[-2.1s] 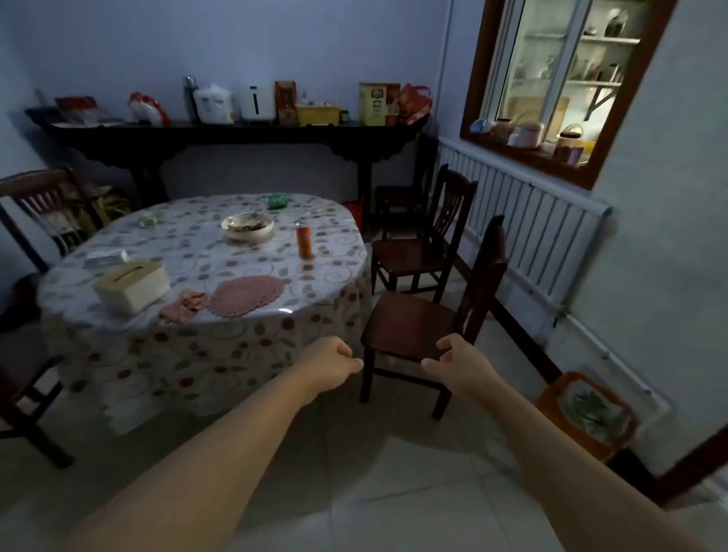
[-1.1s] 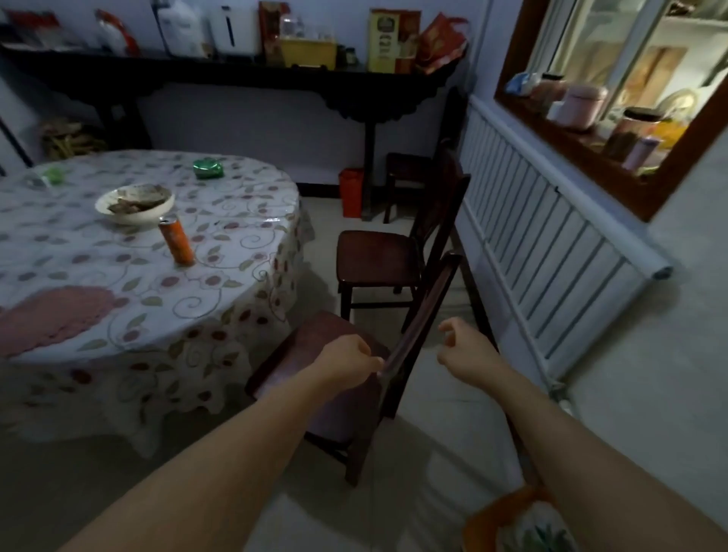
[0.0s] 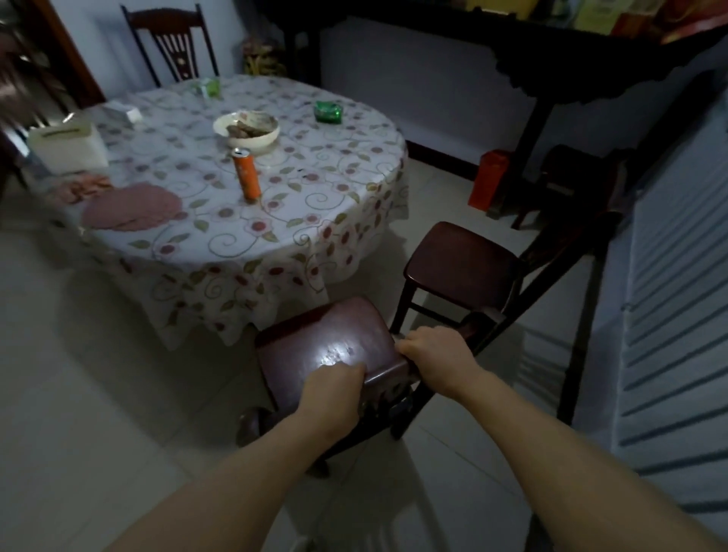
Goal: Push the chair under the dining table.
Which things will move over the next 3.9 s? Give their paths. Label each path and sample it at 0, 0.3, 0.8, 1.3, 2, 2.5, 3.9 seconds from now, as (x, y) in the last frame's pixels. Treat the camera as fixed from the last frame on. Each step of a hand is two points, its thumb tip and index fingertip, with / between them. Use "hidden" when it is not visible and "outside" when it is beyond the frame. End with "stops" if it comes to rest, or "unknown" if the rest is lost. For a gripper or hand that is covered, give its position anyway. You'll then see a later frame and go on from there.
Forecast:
dark wooden dining chair: (364, 381) (349, 361) (312, 313) (294, 293) (308, 306) (313, 291) (327, 269)
left hand: (355, 392)/(358, 370) (323, 320)/(324, 299) (260, 232)/(249, 216) (265, 245)/(254, 222) (291, 270)/(283, 245) (295, 247)/(289, 224) (313, 228)/(307, 205)
right hand: (412, 366)/(410, 364) (379, 302)/(373, 288) (312, 219)/(296, 194) (300, 214)/(284, 198) (316, 223)/(299, 211) (323, 209)/(316, 202) (347, 200)/(340, 187)

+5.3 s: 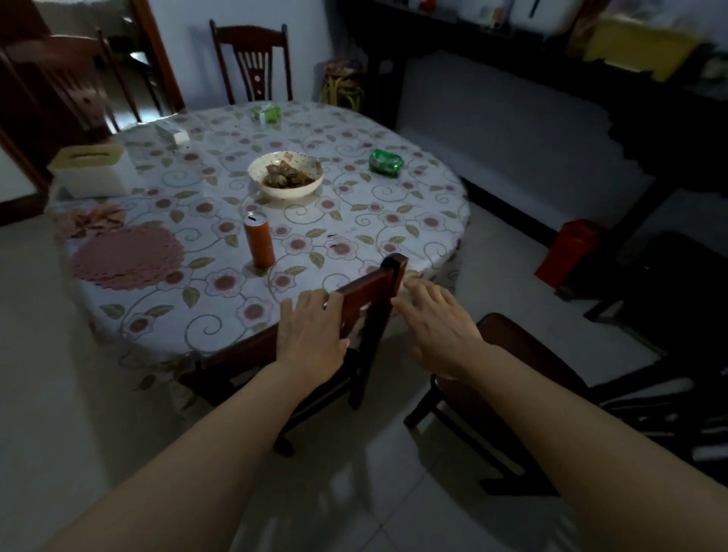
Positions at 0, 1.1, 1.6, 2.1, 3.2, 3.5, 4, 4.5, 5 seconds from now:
dark wooden dining chair: (313, 347) (350, 346) stops
dark wooden dining chair: (557, 410) (699, 397) (684, 382) (616, 326) (472, 256) (472, 276) (488, 283) (467, 275) (464, 272)
left hand: (350, 332)/(340, 295) outside outside (629, 295)/(622, 276) (481, 259)/(481, 232) (487, 276)/(486, 254) (500, 281)/(503, 260) (478, 266)/(478, 244) (477, 266)/(475, 243)
right hand: (406, 339)/(390, 290) outside outside (650, 285)/(645, 260) (499, 225)/(490, 213) (521, 255)/(511, 238) (535, 262)/(528, 245) (508, 247)/(502, 228) (505, 242)/(502, 215)

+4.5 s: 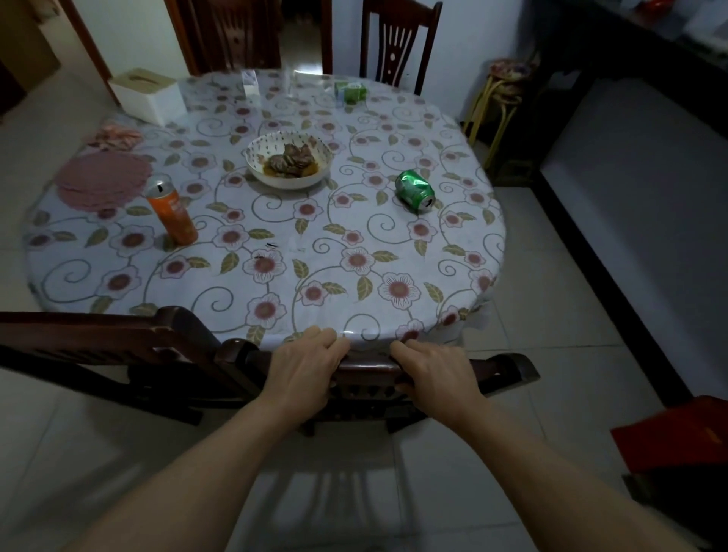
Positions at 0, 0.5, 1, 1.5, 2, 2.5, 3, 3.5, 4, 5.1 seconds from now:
dark wooden dining chair: (114, 362) (114, 362) (114, 362) (114, 362) (114, 362) (114, 362) (114, 362) (114, 362) (112, 360) (159, 354)
dark wooden dining chair: (366, 387) (370, 381) (373, 387) (385, 385) (391, 375) (385, 354) (380, 358) stops
left hand: (320, 393)/(335, 364) (322, 392)/(333, 360) (305, 395)/(324, 368) (326, 395)/(342, 367) (335, 385)/(353, 355) (330, 349)/(341, 326) (338, 343)/(346, 300) (151, 363)/(138, 282) (46, 358)/(58, 295) (86, 338)/(98, 309)
right hand: (406, 395)/(403, 362) (406, 385)/(403, 345) (433, 380)/(425, 355) (451, 380)/(449, 350) (460, 367)/(461, 345) (444, 347)/(448, 326) (413, 359)/(410, 306) (254, 366)/(239, 299) (156, 346)/(149, 307) (205, 326)/(195, 301)

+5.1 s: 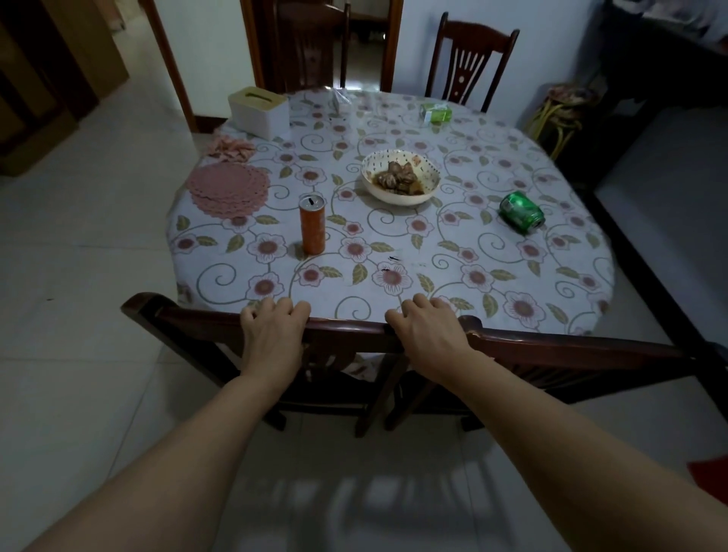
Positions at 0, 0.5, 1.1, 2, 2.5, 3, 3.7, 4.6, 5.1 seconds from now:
dark wooden dining chair: (313, 359) (286, 362) stops
left hand: (293, 340)/(302, 314) (403, 361)/(403, 290) (626, 451)/(611, 374) outside outside/(723, 182) (701, 138)/(677, 116) (612, 65)/(595, 52) (514, 24)/(502, 24) (495, 27)/(484, 32)
right hand: (406, 336)/(391, 312) (449, 375)/(446, 309) (690, 469)/(686, 387) outside outside (721, 141)/(710, 113) (620, 67)/(609, 49) (519, 22)/(507, 12) (489, 21)/(480, 15)

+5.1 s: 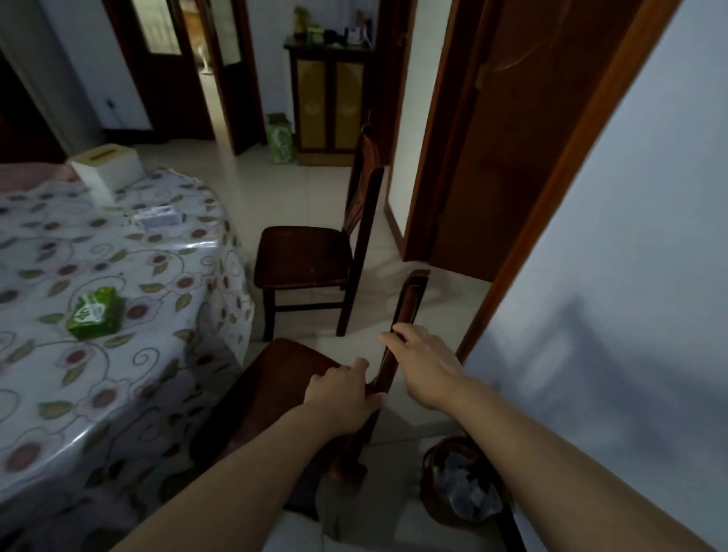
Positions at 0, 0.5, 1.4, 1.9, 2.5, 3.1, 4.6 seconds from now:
dark wooden dining chair: (336, 410) (344, 399) (273, 361) (222, 339) (232, 333) (236, 334) (205, 306)
left hand: (385, 392)/(366, 364) (381, 393)/(369, 367) (242, 310)/(218, 294) (182, 292)/(158, 283) (229, 311)/(203, 291) (233, 315)/(212, 299) (228, 225)/(204, 217)
right hand: (410, 367)/(378, 323) (402, 336)/(386, 331) (275, 272)/(258, 265) (211, 258)/(191, 248) (245, 262)/(222, 256) (241, 262)/(230, 260) (252, 221)/(213, 199)

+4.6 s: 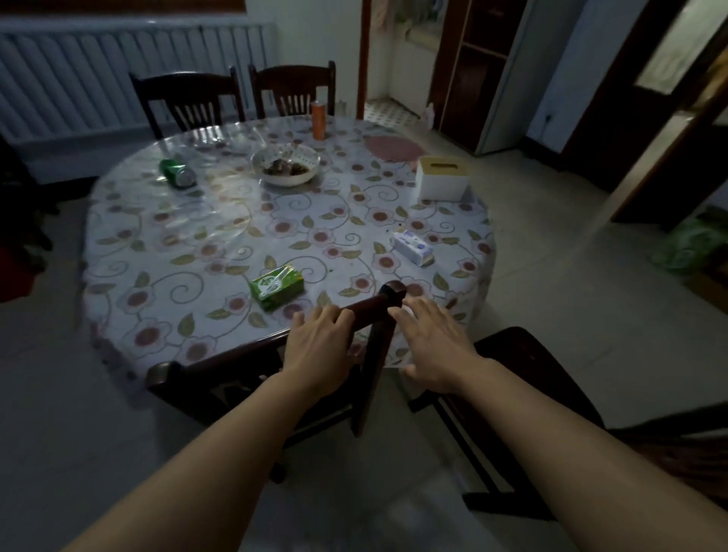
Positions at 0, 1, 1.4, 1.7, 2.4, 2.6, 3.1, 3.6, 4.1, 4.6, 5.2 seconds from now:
dark wooden dining chair: (301, 370) (394, 378) stops
dark wooden chair with stickers: (569, 421) (569, 421) (569, 421) (571, 418) (541, 373) (522, 349) (461, 326) (451, 341) (453, 344) (429, 326) (436, 322)
left hand: (361, 342)/(354, 309) outside outside outside (684, 334)/(671, 308) (637, 284)/(624, 257) (541, 253)/(530, 229) (513, 301)/(512, 277) (511, 313)/(515, 289) (473, 290)/(476, 265) (508, 267)/(486, 253)
right hand: (396, 361)/(388, 298) outside outside outside (718, 308)/(711, 288) (670, 265)/(659, 243) (569, 234)/(555, 214) (552, 273)/(534, 254) (568, 288)/(552, 274) (519, 262)/(509, 252) (528, 263)/(506, 235)

